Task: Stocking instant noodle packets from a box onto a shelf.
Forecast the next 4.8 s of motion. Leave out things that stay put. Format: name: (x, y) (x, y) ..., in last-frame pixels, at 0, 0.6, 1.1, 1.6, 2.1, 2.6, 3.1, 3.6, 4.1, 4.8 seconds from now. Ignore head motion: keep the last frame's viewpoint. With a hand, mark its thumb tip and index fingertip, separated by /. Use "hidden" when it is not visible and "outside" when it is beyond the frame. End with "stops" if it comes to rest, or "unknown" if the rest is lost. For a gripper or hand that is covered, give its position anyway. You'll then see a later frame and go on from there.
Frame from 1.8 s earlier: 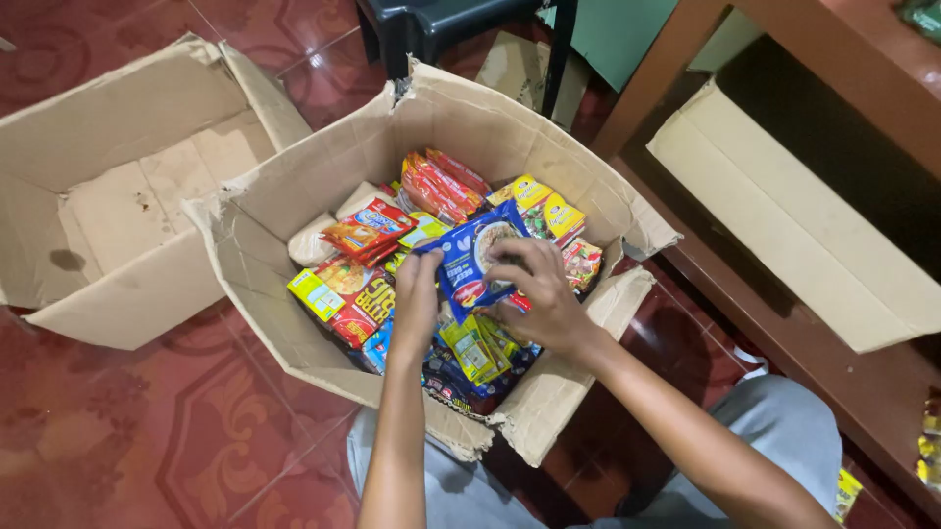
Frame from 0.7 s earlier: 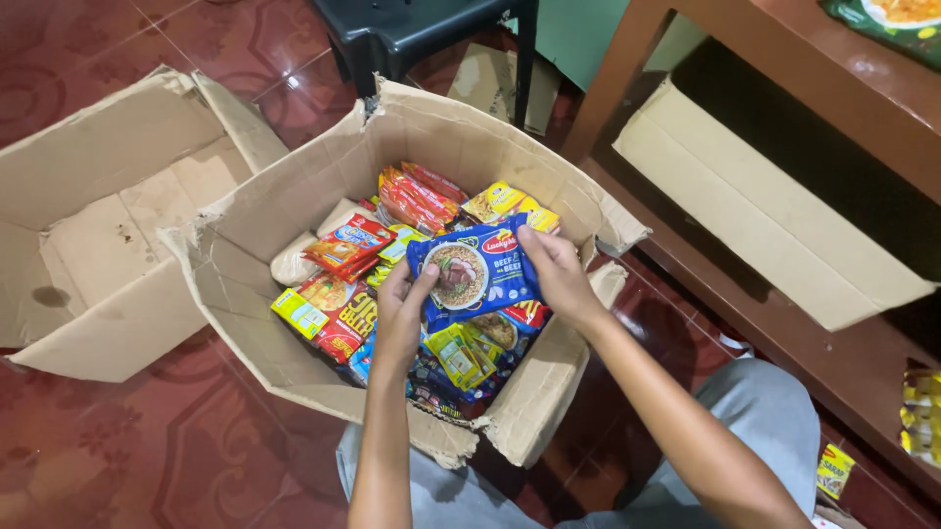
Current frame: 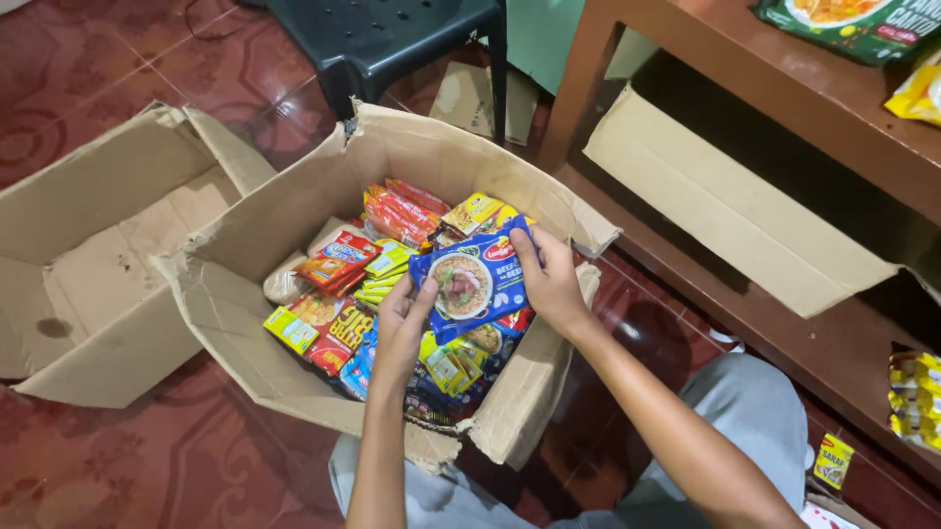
blue beef noodle packet: (473, 279) (563, 269) (932, 244) outside outside outside outside outside stops
left hand: (432, 283)/(440, 267) (522, 261)/(530, 250) (905, 251)/(887, 201) outside outside outside outside outside (757, 221)/(764, 181) (388, 271)/(385, 258)
right hand: (512, 233)/(499, 240) (616, 233)/(598, 229) outside outside outside outside outside outside (805, 213)/(819, 184) (430, 291)/(423, 262)

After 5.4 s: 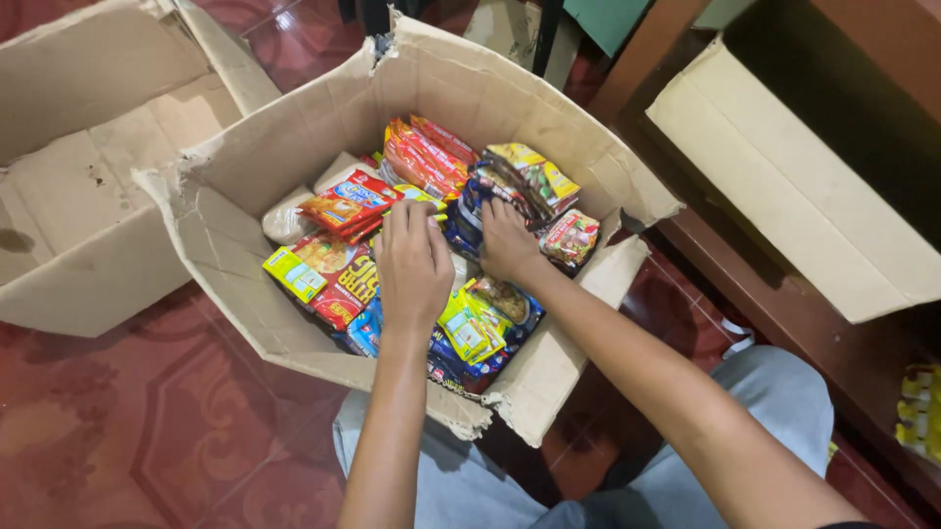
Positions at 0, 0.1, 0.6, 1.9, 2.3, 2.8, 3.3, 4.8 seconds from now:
blue beef noodle packet: (470, 217) (469, 221) (472, 238) (527, 223) (542, 239) (644, 235) outside outside
left hand: (432, 224)/(431, 210) (431, 224)/(430, 212) (420, 213)/(403, 222) (483, 236)/(469, 221) (469, 225)/(466, 243) (550, 216)/(549, 235) (781, 178)/(763, 198) outside
right hand: (485, 248)/(485, 199) (481, 258)/(485, 201) (482, 262)/(479, 226) (560, 203)/(534, 193) (567, 202)/(547, 219) (657, 203)/(616, 216) outside/(893, 212) outside

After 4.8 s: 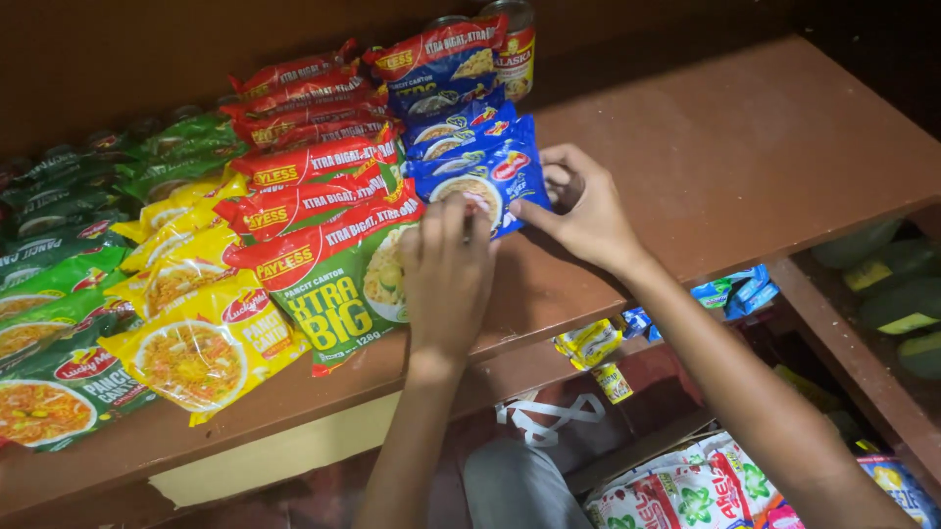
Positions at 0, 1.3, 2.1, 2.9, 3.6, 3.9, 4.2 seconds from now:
left hand: (498, 246)/(477, 208) (265, 519)/(222, 521) outside outside outside outside outside
right hand: (516, 208)/(519, 168) (305, 404)/(315, 394) outside outside outside outside outside

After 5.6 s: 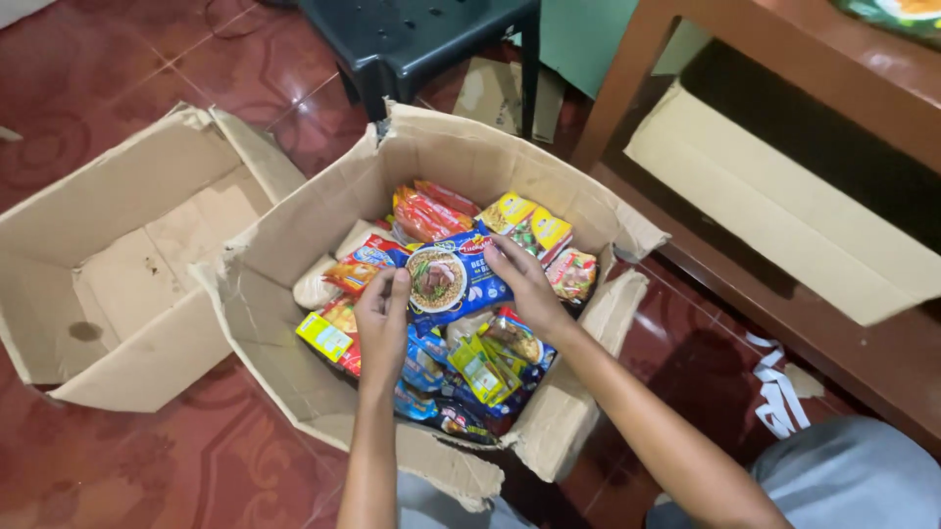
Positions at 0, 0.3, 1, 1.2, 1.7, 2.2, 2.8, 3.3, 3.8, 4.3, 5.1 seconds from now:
blue beef noodle packet: (454, 278) (500, 271) (720, 222) (929, 203) outside outside outside outside outside hidden hidden
bundle of yellow seasoning sachets: (525, 225) (525, 225) (525, 225) (525, 225) (525, 225) (525, 225) (525, 225) (525, 225) (525, 225) (525, 225) (504, 222)
left hand: (402, 274)/(411, 275) (443, 266)/(452, 273) (641, 197)/(645, 211) (819, 166)/(810, 181) outside outside outside outside outside (579, 235)/(563, 213) (461, 252)/(456, 252)
right hand: (493, 250)/(483, 237) (533, 246)/(522, 237) (763, 202)/(736, 189) outside/(914, 179) outside outside outside outside outside (626, 236)/(634, 220) (494, 266)/(498, 210)

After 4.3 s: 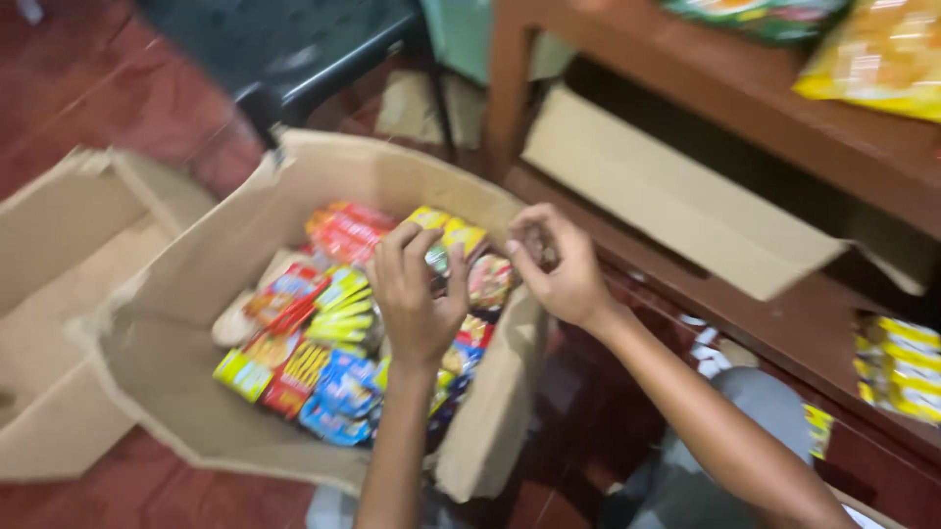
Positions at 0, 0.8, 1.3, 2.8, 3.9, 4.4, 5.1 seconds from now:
blue beef noodle packet: hidden hidden (404, 245) (415, 248) (422, 301) (405, 290) (516, 276)
bundle of yellow seasoning sachets: (445, 235) (424, 236) (337, 242) (357, 234) stops
left hand: (457, 250)/(433, 231) (347, 279)/(341, 280) (360, 276)/(353, 270) (365, 277)/(367, 278) (403, 289)/(398, 273) (385, 284)/(392, 275) (476, 271)/(481, 258)
right hand: (513, 244)/(518, 228) (419, 282)/(414, 226) (355, 297)/(339, 257) (437, 238)/(436, 219) (428, 263)/(426, 240) (441, 251)/(431, 243) (544, 225)/(524, 227)

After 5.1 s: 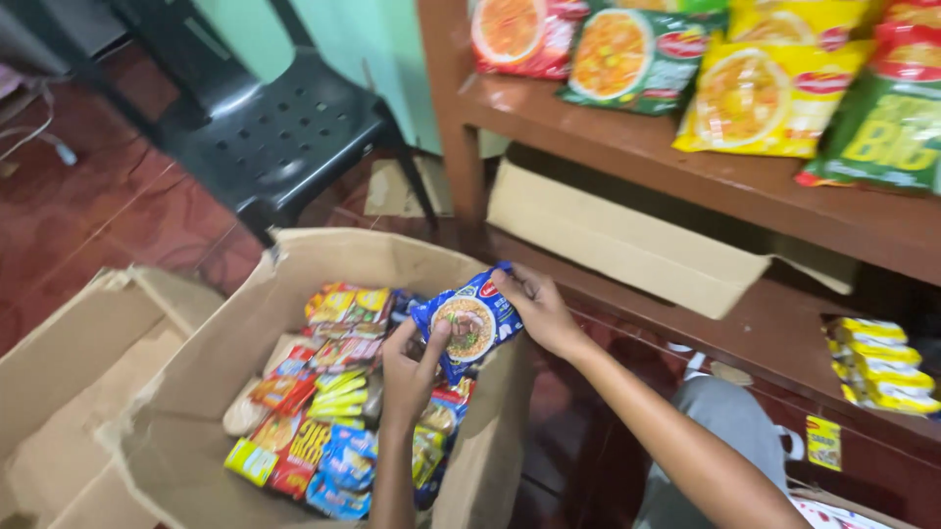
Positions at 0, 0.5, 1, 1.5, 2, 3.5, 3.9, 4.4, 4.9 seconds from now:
blue beef noodle packet: (470, 323) (685, 213) outside outside outside outside hidden hidden hidden
left hand: (444, 325)/(449, 313) (615, 220)/(612, 217) outside outside outside (734, 219)/(718, 157) (391, 317)/(367, 300) (335, 354)/(322, 344) (340, 351)/(326, 340)
right hand: (498, 276)/(484, 280) (719, 180)/(693, 178) outside outside outside (837, 211)/(860, 204) (442, 297)/(446, 285) (421, 311)/(414, 293) (417, 319)/(409, 290)

